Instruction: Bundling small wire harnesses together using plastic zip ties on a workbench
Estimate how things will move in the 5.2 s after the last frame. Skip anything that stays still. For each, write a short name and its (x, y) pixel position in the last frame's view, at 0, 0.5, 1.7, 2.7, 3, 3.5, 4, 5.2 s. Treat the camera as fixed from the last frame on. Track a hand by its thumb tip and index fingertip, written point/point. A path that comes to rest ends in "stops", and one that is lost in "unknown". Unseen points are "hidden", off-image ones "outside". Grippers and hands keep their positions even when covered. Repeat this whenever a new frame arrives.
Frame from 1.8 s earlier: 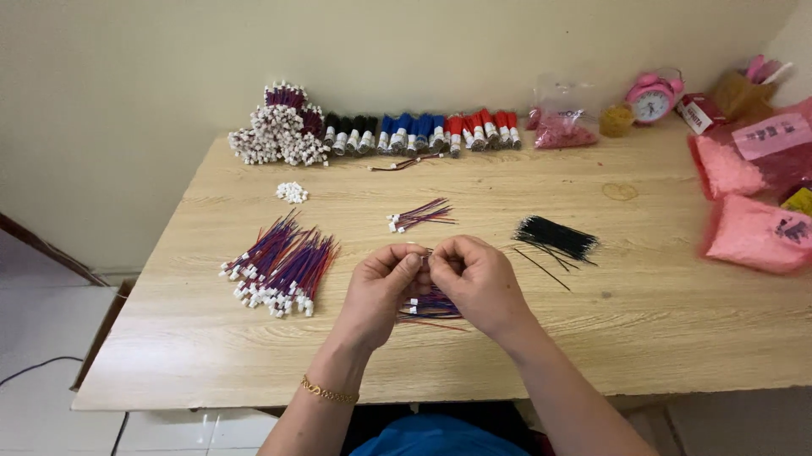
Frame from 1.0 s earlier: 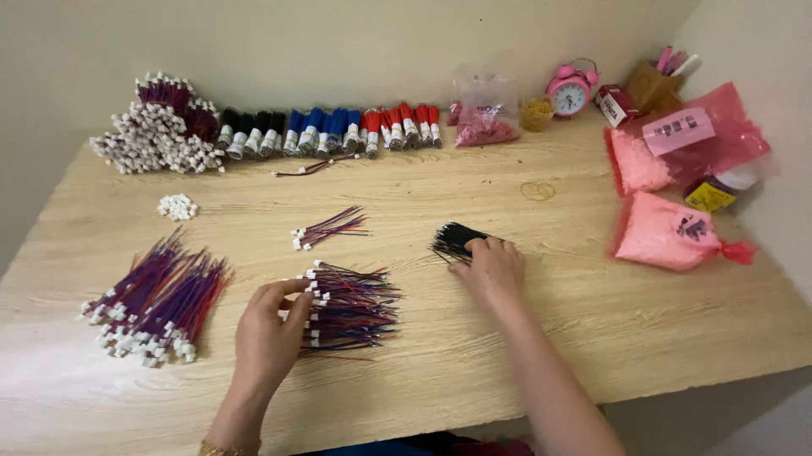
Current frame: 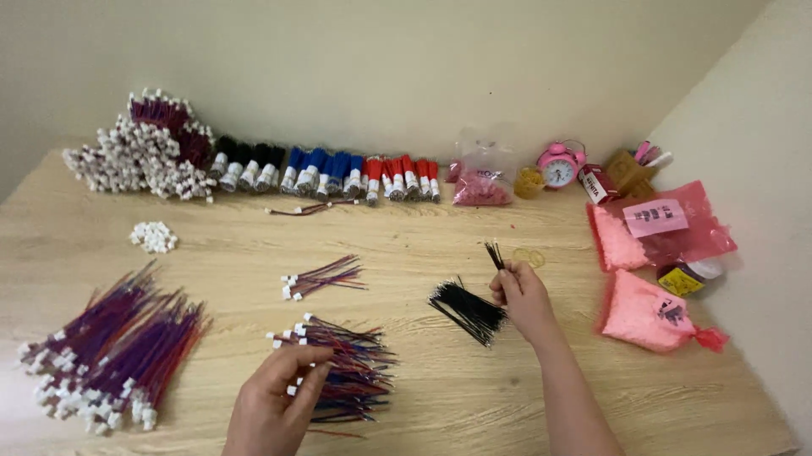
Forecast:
small bunch of black wires: (497, 260) (408, 305) (369, 293) (343, 326) (341, 322) (338, 314) (340, 296) (386, 247)
wire harness with white connector: hidden hidden (318, 277) (326, 323) (321, 326) (320, 318) (324, 301) hidden
left hand: (325, 369)/(331, 355) (387, 295)/(381, 258) (298, 296)/(294, 294) (309, 333)/(314, 326) (303, 331)/(310, 316) (309, 321)/(313, 304) (312, 306)/(315, 291) (278, 302)/(285, 292)
right hand: (503, 273)/(500, 279) (407, 314)/(398, 302) (368, 299)/(362, 299) (329, 335)/(327, 332) (329, 323)/(331, 319) (328, 321)/(330, 314) (329, 301)/(338, 298) (381, 249)/(374, 253)

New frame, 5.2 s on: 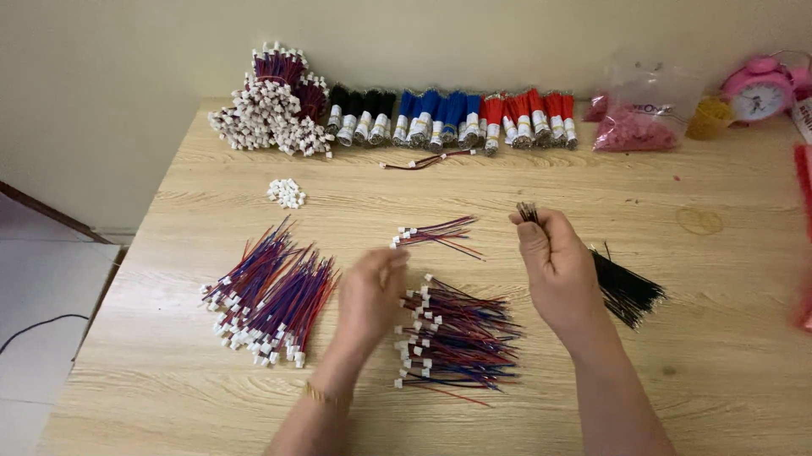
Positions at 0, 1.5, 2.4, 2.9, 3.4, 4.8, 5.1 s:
small bunch of black wires: (530, 218) (480, 254) (484, 257) (483, 255) (475, 254) (467, 240) (468, 251)
left hand: (403, 266)/(409, 256) (437, 257)/(442, 252) (433, 257)/(438, 245) (434, 252)/(442, 243) (441, 259)/(448, 250) (418, 241)/(426, 236) (447, 249)/(448, 243)
right hand: (525, 221)/(513, 224) (457, 258)/(453, 257) (463, 264)/(469, 263) (463, 263)/(469, 262) (457, 263)/(465, 262) (462, 244)/(455, 242) (457, 252)/(450, 248)

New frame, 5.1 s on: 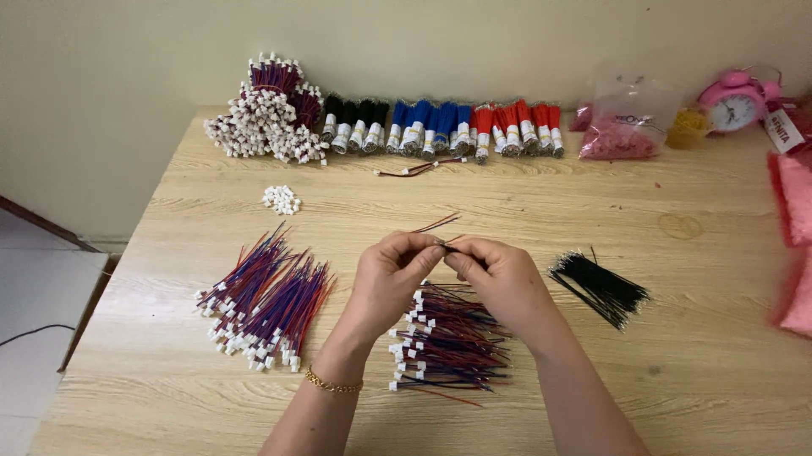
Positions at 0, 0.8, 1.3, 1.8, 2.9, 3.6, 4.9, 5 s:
small bunch of black wires: (459, 252) (475, 247) (471, 248) (472, 248) (482, 231) (469, 238) (480, 238) (475, 241)
wire harness with white connector: (447, 243) (452, 247) (449, 249) (451, 254) (443, 280) hidden hidden hidden
left hand: (439, 250)/(440, 245) (436, 256)/(441, 242) (433, 254)/(439, 244) (432, 256)/(439, 247) (417, 276)/(416, 256) (409, 232)/(408, 227) (434, 250)/(435, 237) (435, 250)/(436, 237)
right hand: (449, 253)/(442, 249) (458, 261)/(457, 259) (458, 253)/(463, 252) (457, 258)/(461, 257) (479, 237)/(469, 250) (465, 243)/(461, 242) (469, 237)/(469, 237) (461, 243)/(464, 242)

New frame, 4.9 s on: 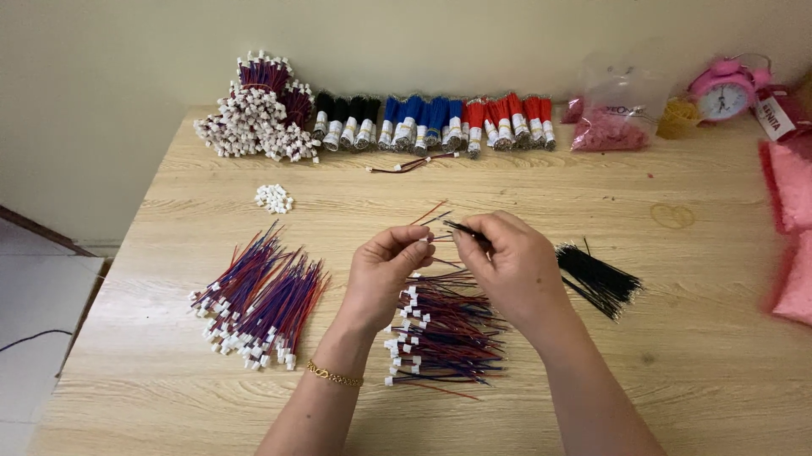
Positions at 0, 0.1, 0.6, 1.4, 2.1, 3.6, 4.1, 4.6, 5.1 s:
small bunch of black wires: (468, 232) (463, 235) (459, 242) (463, 242) (453, 254) (446, 240) (467, 241) (460, 246) (453, 246)
wire harness with white connector: (441, 241) (440, 242) (441, 250) (446, 251) (440, 268) (431, 259) (439, 253) stops
left hand: (425, 245)/(426, 233) (426, 246)/(427, 233) (431, 254)/(431, 243) (432, 253)/(433, 242) (430, 266)/(431, 256) (422, 260)/(424, 244) (424, 251)/(428, 242) (420, 251)/(426, 237) (428, 253)/(432, 243)
right hand: (457, 231)/(457, 231) (449, 238)/(453, 237) (453, 252)/(456, 247) (455, 252)/(458, 255) (450, 264)/(450, 267) (447, 245)/(443, 247) (452, 248)/(451, 246) (445, 254)/(447, 253) (440, 254)/(447, 255)

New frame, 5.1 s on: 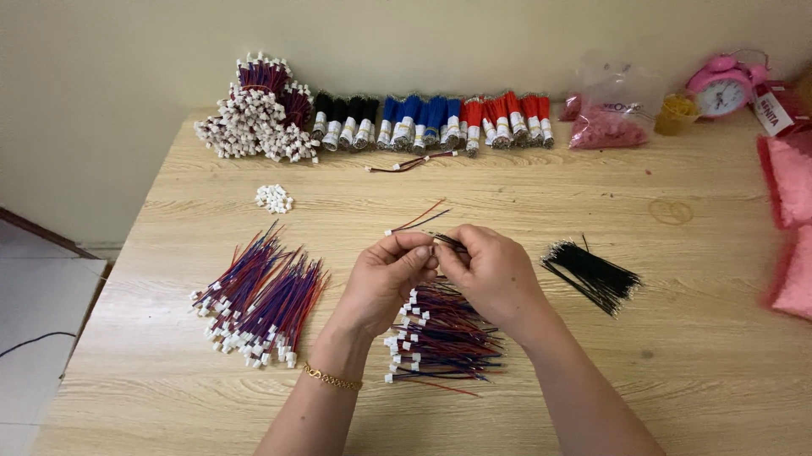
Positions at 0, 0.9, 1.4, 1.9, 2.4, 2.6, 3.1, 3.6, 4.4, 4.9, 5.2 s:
small bunch of black wires: (450, 242) (453, 230) (460, 238) (472, 243) (468, 242) (467, 243) (468, 244) (464, 240) hidden hidden hidden
bunch of red, blue and black wire harnesses: (441, 332) (441, 332) (441, 332) (441, 332) (441, 332) (441, 332) (441, 332) (441, 332) (441, 332) (439, 335) (427, 314)
wire harness with white connector: (417, 222) (421, 218) (445, 248) (447, 250) (445, 251) (446, 250) (447, 251) (447, 254) (458, 252) hidden hidden
left hand: (426, 250)/(430, 239) (394, 227)/(394, 224) (439, 236)/(441, 236) (430, 229)/(443, 235) (431, 232)/(441, 240) (430, 231)/(439, 242) (435, 237)/(442, 244) (437, 238)/(445, 243) (438, 256)/(432, 243) (422, 323)/(434, 281) (364, 304)/(332, 250)
right hand: (438, 250)/(446, 250) (459, 236)/(454, 234) (459, 243)/(451, 241) (455, 248)/(456, 244) (455, 248)/(459, 244) (454, 251)/(458, 246) (454, 252)/(458, 249) (452, 249)/(457, 250) (517, 248)/(517, 251) (443, 366)/(454, 302) (433, 349)/(436, 297)

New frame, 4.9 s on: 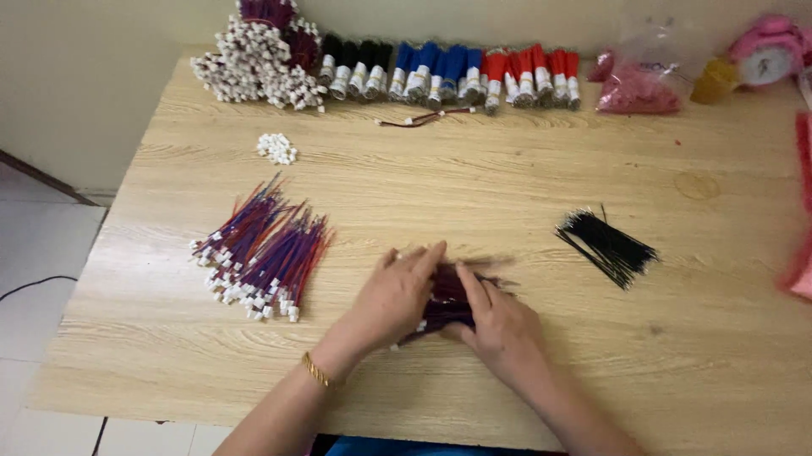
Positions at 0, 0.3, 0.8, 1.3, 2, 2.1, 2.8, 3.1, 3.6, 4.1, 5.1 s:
small bunch of black wires: hidden hidden hidden hidden hidden (309, 166) (506, 246) (521, 250) (501, 239) (474, 240) (484, 251)
large bunch of red and blue wire harnesses: (263, 252) (263, 252) (276, 259) (354, 319) (441, 239) (442, 214) (446, 196) stops
bunch of red, blue and black wire harnesses: (444, 299) (432, 278) (432, 261) (417, 206) (222, 259) (232, 258) stops
wire harness with white connector: hidden hidden hidden hidden hidden hidden hidden (442, 217) (444, 214) (460, 257) (453, 251)
left hand: (428, 286)/(442, 244) (370, 263)/(337, 205) (319, 305)/(253, 224) (358, 334)/(367, 298) (435, 266)/(436, 250) (432, 236)/(434, 218) (423, 243)/(419, 227) (417, 236)/(414, 224) (409, 219)/(407, 200) (436, 244)/(438, 225) (431, 234)/(441, 238)
right hand: (446, 330)/(462, 266) (436, 313)/(443, 261) (433, 293)/(458, 227) (417, 227)/(420, 203) (248, 225)/(267, 190) (302, 177)/(306, 178) (510, 253)/(506, 245) (528, 256)/(522, 250) (502, 243)/(492, 237) (469, 247)/(462, 243) (467, 251)/(462, 245)

